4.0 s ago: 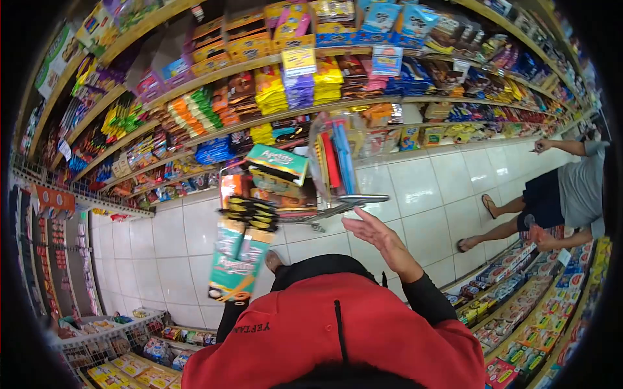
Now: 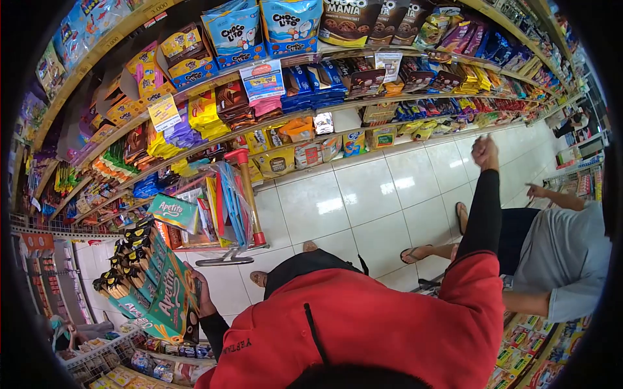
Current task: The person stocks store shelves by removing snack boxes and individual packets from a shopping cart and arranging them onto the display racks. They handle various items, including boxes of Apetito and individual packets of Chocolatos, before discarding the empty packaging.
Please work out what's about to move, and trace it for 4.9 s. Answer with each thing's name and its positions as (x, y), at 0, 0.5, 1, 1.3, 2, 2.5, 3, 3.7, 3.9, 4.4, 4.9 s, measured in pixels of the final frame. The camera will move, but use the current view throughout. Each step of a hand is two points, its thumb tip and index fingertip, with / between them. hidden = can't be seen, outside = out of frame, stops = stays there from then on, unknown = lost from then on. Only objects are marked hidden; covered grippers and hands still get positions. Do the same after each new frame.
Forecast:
open teal Apetito display box: (153, 284) (148, 287) (162, 311) (166, 311) (140, 319) (143, 338) (117, 341) (74, 278) (77, 261) (91, 235) (90, 223)
left hand: (177, 280)/(176, 265) (176, 285)/(175, 270) (185, 307)/(182, 291) (183, 316)/(181, 299) (163, 350)/(136, 321) (162, 363)/(146, 344) (121, 359)/(116, 349) (81, 294)/(74, 295) (79, 276)/(80, 276) (93, 248)/(92, 244) (96, 234)/(88, 225)
right hand: (487, 132)/(481, 140) (371, 279)/(372, 278) (369, 194)/(365, 194) (284, 223)/(279, 222) (171, 340)/(157, 284) (174, 350)/(149, 323) (136, 334)/(124, 328) (84, 282)/(83, 273) (86, 270)/(85, 260) (96, 242)/(98, 238) (92, 227)/(94, 223)

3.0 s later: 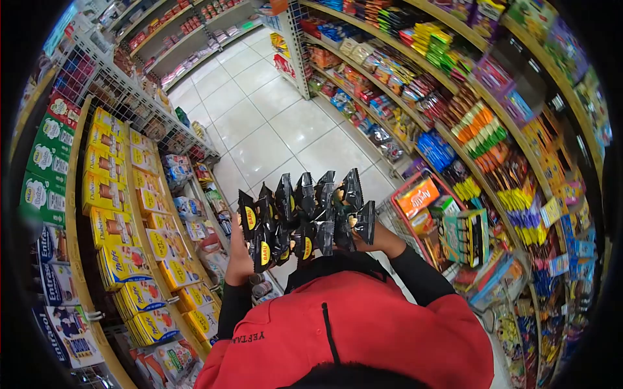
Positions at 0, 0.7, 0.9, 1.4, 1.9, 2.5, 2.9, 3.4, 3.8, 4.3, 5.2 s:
open teal Apetito display box: (304, 224) (291, 73) (299, 68) (319, 72) (330, 67) stops
left hand: (278, 249)/(263, 209) (270, 83)/(254, 67) (276, 68)/(268, 67) (303, 74)/(302, 70) (317, 73)/(320, 57) (322, 69)/(324, 55) (324, 65)/(325, 54) (331, 68)/(327, 60) (330, 63)/(329, 56) (327, 60)/(331, 57) (331, 68)/(334, 67)
right hand: (338, 251)/(325, 221) (300, 90)/(305, 83) (298, 81)/(305, 75) (315, 78)/(318, 79) (324, 65)/(330, 68) (326, 60)/(332, 63) (325, 62)/(334, 64) (329, 60)/(336, 59) (334, 65)/(337, 66) (333, 78)/(337, 75) (338, 73)/(338, 69)

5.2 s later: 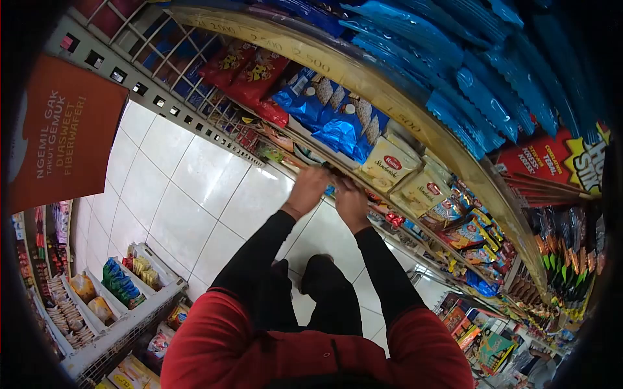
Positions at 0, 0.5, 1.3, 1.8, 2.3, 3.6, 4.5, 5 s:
small red snack packet: hidden hidden hidden hidden hidden hidden (377, 255) (462, 287)
left hand: (324, 184)/(329, 179) (335, 184)/(338, 179) (335, 182)/(335, 183) (336, 182)/(336, 179) (339, 185)/(341, 176) (357, 197)/(361, 197) (373, 254)/(380, 249) (378, 271)/(388, 276)
right hand: (341, 189)/(338, 176) (363, 167)/(368, 154) (338, 175)/(348, 169) (343, 152)/(347, 135) (430, 224)/(429, 216) (471, 178)/(475, 173) (386, 263)/(392, 258) (458, 295)/(466, 294)

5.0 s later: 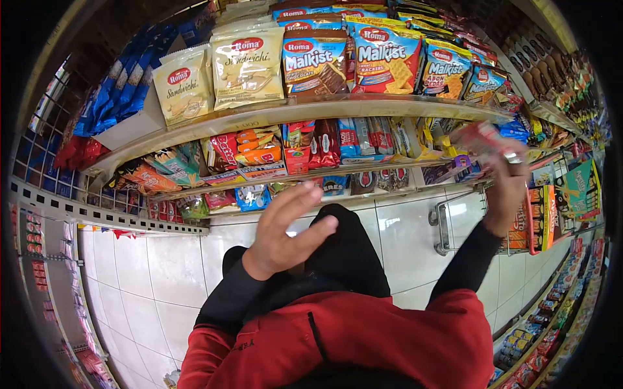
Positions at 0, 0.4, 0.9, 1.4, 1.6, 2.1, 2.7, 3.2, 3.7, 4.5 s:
small red snack packet: (482, 142) (514, 101) (505, 95) hidden hidden hidden hidden hidden hidden hidden
left hand: (328, 231)/(336, 223) (288, 222)/(281, 201) (252, 219)/(237, 199) (246, 220)/(231, 201) (255, 194)/(248, 173) (255, 165)/(254, 154) (277, 138)/(265, 117) (268, 170)/(256, 139) (253, 364)/(244, 336) (525, 302)/(512, 282)
right hand: (488, 156)/(497, 144) (524, 112)/(523, 94) (517, 99)/(508, 76) (496, 115)/(504, 93) (342, 164)/(346, 144) (302, 169)/(303, 159) (327, 133)/(327, 125) (324, 149)/(327, 133) (469, 333)/(478, 313) (604, 190)/(606, 174)

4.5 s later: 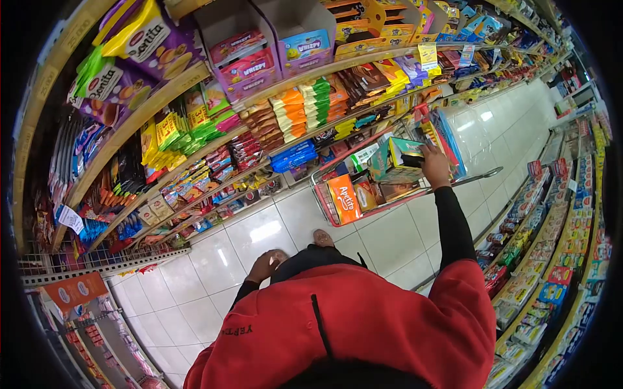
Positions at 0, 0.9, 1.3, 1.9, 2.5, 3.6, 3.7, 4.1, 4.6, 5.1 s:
closed teal Apetito box: (407, 153) (412, 155) (413, 154) (412, 156) (409, 154) (428, 158) stops
closed yellow Chocolatos box: hidden hidden hidden (398, 186) (398, 186) (364, 194) (364, 195) (367, 188) (398, 190) (287, 257)
left hand: (281, 261)/(278, 250) (381, 180)/(381, 163) (404, 165)/(407, 159) (397, 171)/(404, 164) (395, 172)/(402, 165) (367, 198)/(361, 181) (366, 206)/(362, 180) (372, 198)/(365, 169) (410, 214)/(399, 153) (313, 276)/(263, 257)
right hand: (425, 158)/(424, 142) (431, 168)/(434, 155) (435, 167)/(435, 157) (438, 170)/(433, 163) (436, 167)/(431, 162) (423, 171)/(429, 147) (425, 172)/(428, 149) (423, 182)/(421, 167) (407, 215)/(391, 164) (326, 251)/(291, 235)

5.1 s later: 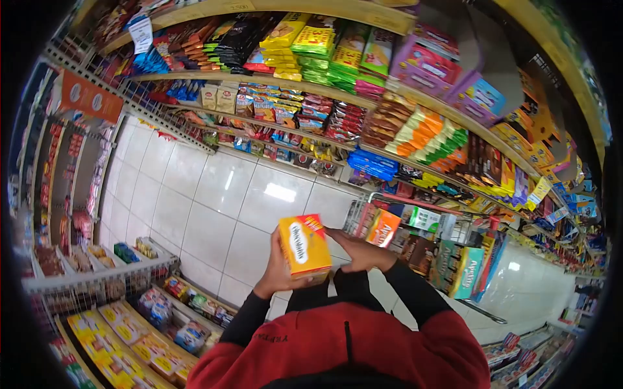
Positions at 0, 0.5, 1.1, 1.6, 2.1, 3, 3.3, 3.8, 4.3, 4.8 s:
closed yellow Chocolatos box: (305, 245) (243, 232) (250, 231) (253, 234) (248, 240) (243, 245) (245, 243) (248, 242) (258, 239) (271, 236)
open, nearly empty yellow Chocolatos box: hidden (308, 145) (308, 145) (308, 145) (308, 145) (305, 143) (297, 147) (288, 170) (314, 196) (335, 197)
left hand: (312, 281)/(285, 226) (248, 248)/(227, 220) (255, 245)/(237, 219) (257, 249)/(237, 222) (253, 254)/(235, 229) (248, 257)/(230, 238) (250, 255)/(232, 236) (255, 256)/(235, 235) (265, 255)/(241, 230) (279, 252)/(252, 225)
right hand: (340, 269)/(325, 229) (337, 167)/(339, 161) (336, 156)/(334, 147) (338, 160)/(337, 157) (334, 157)/(335, 156) (307, 151)/(304, 146) (301, 163)/(297, 158) (295, 191)/(290, 186) (324, 219)/(318, 212) (340, 226)/(334, 219)

